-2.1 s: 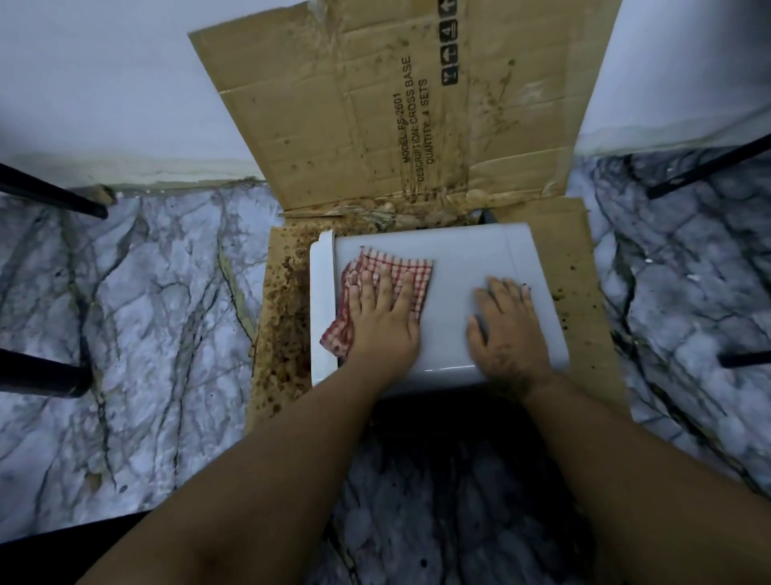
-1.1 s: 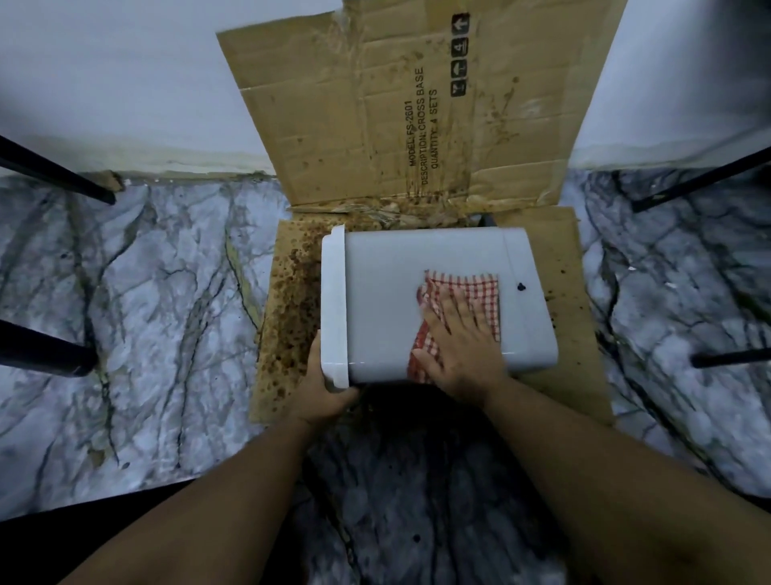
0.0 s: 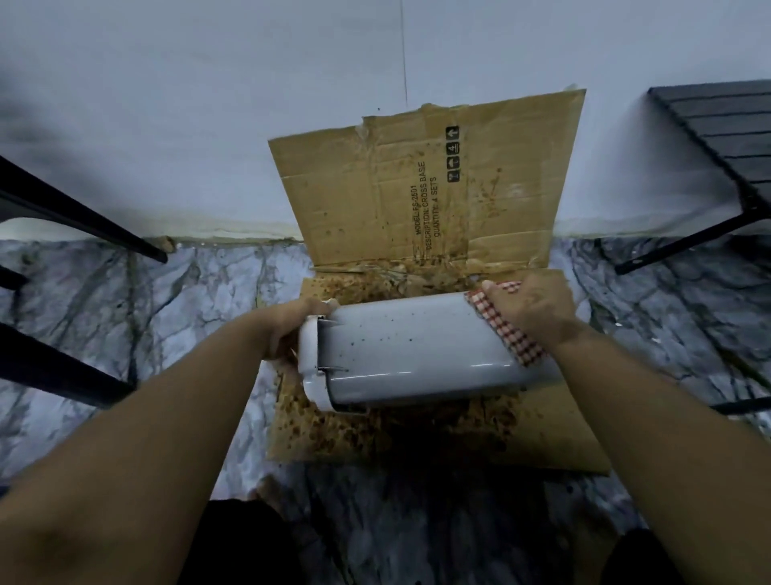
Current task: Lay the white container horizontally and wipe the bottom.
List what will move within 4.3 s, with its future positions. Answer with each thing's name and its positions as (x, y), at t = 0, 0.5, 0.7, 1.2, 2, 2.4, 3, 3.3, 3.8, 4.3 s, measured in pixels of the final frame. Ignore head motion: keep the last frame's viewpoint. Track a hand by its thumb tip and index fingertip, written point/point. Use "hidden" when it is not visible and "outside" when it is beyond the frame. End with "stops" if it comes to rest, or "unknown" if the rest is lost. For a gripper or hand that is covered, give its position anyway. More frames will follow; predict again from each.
white lidded pedal bin: (424, 347) (418, 338) (418, 337) (419, 329) stops
red and white checkered rag: (506, 320) (474, 287) (484, 286) (450, 280) (416, 289) (366, 304) (395, 286) (415, 293) (403, 294) (380, 292)
left hand: (339, 302)/(330, 339) (322, 372)/(315, 302) (321, 364)/(313, 299) (325, 347)/(315, 293) (324, 349)/(314, 303) (325, 348)/(313, 302) (327, 342)/(314, 299) (325, 347)/(315, 301) (326, 339)/(316, 298) (327, 336)/(319, 297)
right hand: (483, 272)/(519, 298) (474, 284)/(505, 281) (426, 297)/(452, 267) (413, 294)/(426, 257) (371, 293)/(402, 263) (340, 306)/(358, 267) (365, 282)/(385, 268) (381, 314)/(407, 270) (362, 310)/(387, 273) (345, 323)/(366, 281)

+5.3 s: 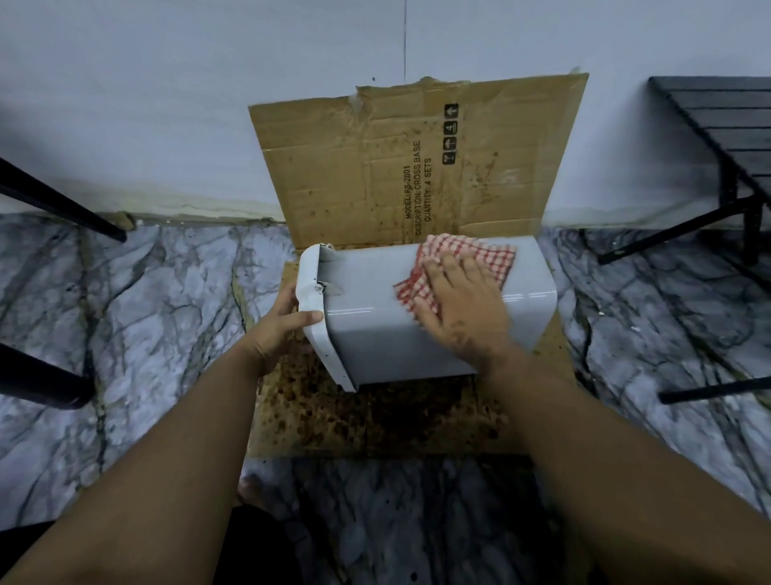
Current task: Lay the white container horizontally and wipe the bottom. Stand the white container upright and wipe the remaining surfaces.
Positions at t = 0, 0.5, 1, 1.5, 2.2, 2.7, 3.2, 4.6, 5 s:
white lidded pedal bin: (424, 311) (426, 308) (394, 257) (397, 270) (397, 261) (387, 256) (392, 256) (404, 244) (408, 241)
red and white checkered rag: (455, 269) (509, 271) (509, 265) (492, 302) (468, 266) (481, 282) (491, 294) (475, 238) (483, 246)
left hand: (326, 314)/(317, 277) (331, 304)/(321, 286) (317, 206)/(307, 186) (379, 199)/(351, 169) (385, 191)/(349, 167) (304, 227)/(301, 233) (302, 244)/(307, 245) (311, 244)/(299, 254) (340, 257)/(311, 236)
right hand: (419, 298)/(433, 260) (494, 293)/(511, 258) (499, 269)/(515, 241) (491, 304)/(504, 284) (444, 283)/(472, 242) (466, 295)/(487, 256) (477, 303)/(503, 258) (479, 228)/(480, 203) (493, 232)/(491, 208)

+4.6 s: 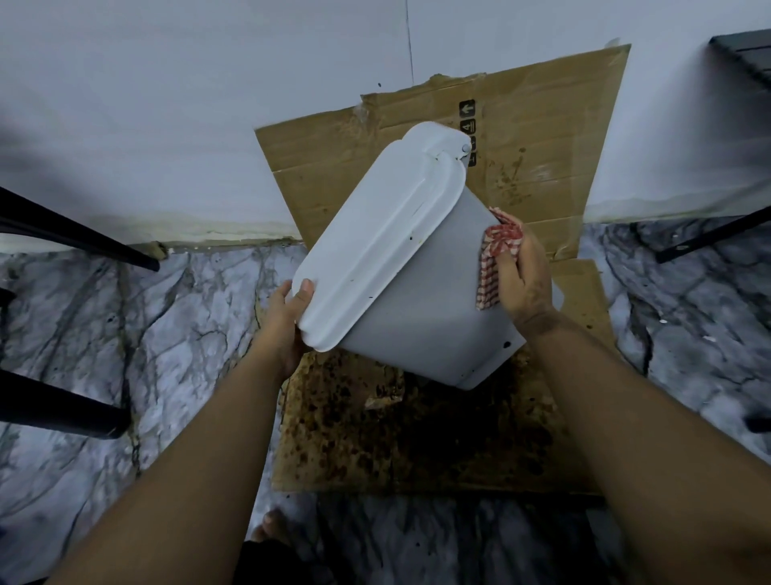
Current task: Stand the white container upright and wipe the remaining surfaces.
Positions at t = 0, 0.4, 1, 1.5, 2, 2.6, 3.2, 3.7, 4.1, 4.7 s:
white lidded pedal bin: (416, 265) (420, 263) (415, 274) (421, 257) (418, 248) (413, 246) (406, 249) (409, 241) (406, 253) (405, 248)
red and white checkered rag: (498, 253) (509, 261) (479, 252) (463, 346) (419, 265) (436, 296) (450, 355) (403, 250) (483, 327) (422, 290)
left hand: (311, 275)/(307, 281) (339, 291)/(315, 264) (344, 262)/(304, 238) (361, 232)/(325, 220) (341, 206)/(320, 210) (336, 210)/(344, 210) (342, 221)/(335, 206) (336, 215)/(331, 205) stops
right hand: (502, 242)/(502, 213) (519, 245)/(516, 216) (484, 223)/(486, 204) (451, 332)/(484, 323) (376, 290)/(414, 255) (393, 307)/(432, 283) (412, 383)/(447, 349) (353, 282)/(394, 235) (460, 321)/(489, 319) (379, 306)/(420, 279)

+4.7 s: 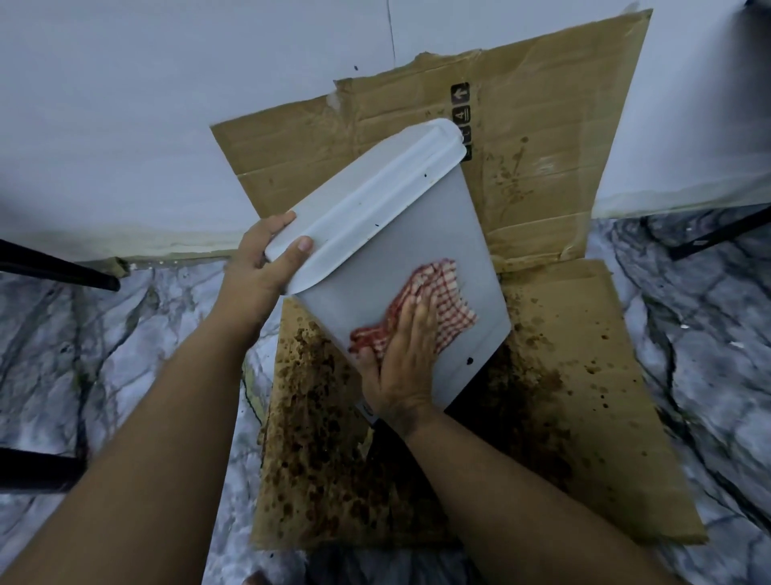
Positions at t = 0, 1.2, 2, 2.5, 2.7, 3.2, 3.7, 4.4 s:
red and white checkered rag: (418, 314) (435, 160) (387, 206) (455, 164) (439, 175) (461, 236) (459, 362) (437, 315)
left hand: (305, 235)/(299, 215) (306, 235)/(301, 212) (262, 227)/(297, 220) (271, 229)/(296, 215) (273, 232)/(298, 217) (271, 229)/(297, 216) (286, 234)/(306, 223) (314, 242)/(317, 224)
right hand: (367, 336)/(415, 300) (435, 152)/(472, 137) (308, 244)/(359, 177) (424, 152)/(439, 135) (403, 173)/(459, 142) (420, 230)/(455, 211) (433, 349)/(460, 341) (400, 305)/(447, 286)

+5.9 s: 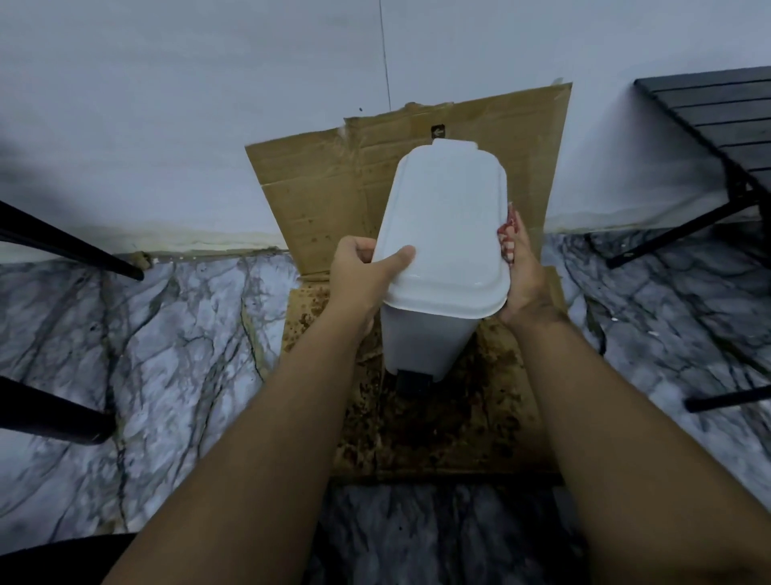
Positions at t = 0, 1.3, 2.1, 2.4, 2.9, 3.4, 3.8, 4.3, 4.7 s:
white lidded pedal bin: (440, 257) (423, 293) (410, 280) (411, 292) (418, 280) (431, 288) (437, 293) (439, 296) (441, 304)
red and white checkered rag: (507, 233) (487, 307) (407, 273) (399, 207) (418, 286) (478, 313) (476, 314) (479, 334) (506, 320)
left hand: (409, 249)/(380, 252) (380, 289)/(391, 254) (419, 356)/(392, 319) (419, 352)/(389, 309) (415, 361)/(392, 320) (372, 341)/(379, 315) (408, 303)/(385, 272) stops
right hand: (493, 231)/(498, 217) (472, 344)/(465, 294) (365, 289)/(365, 256) (363, 221)/(380, 222) (399, 326)/(394, 287) (500, 286)/(506, 268) (498, 286)/(501, 268) (489, 318)/(510, 290) (527, 292)/(506, 298)

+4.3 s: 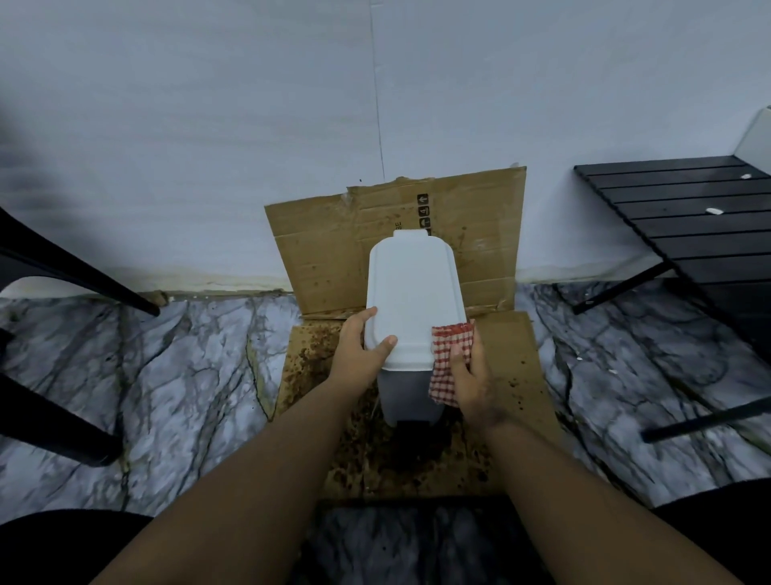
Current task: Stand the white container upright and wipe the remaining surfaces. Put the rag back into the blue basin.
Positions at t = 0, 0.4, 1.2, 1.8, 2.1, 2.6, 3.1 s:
white lidded pedal bin: (414, 326) (416, 332) (416, 327) (442, 336) (442, 336) hidden hidden
red and white checkered rag: (448, 359) (469, 348) (438, 316) (602, 281) outside outside outside
left hand: (391, 335)/(374, 309) (394, 331)/(375, 307) (391, 345)/(382, 314) (489, 329)/(482, 296) outside outside outside
right hand: (455, 345)/(473, 324) (484, 325)/(470, 331) (436, 310)/(458, 298) (624, 257)/(609, 262) outside outside outside

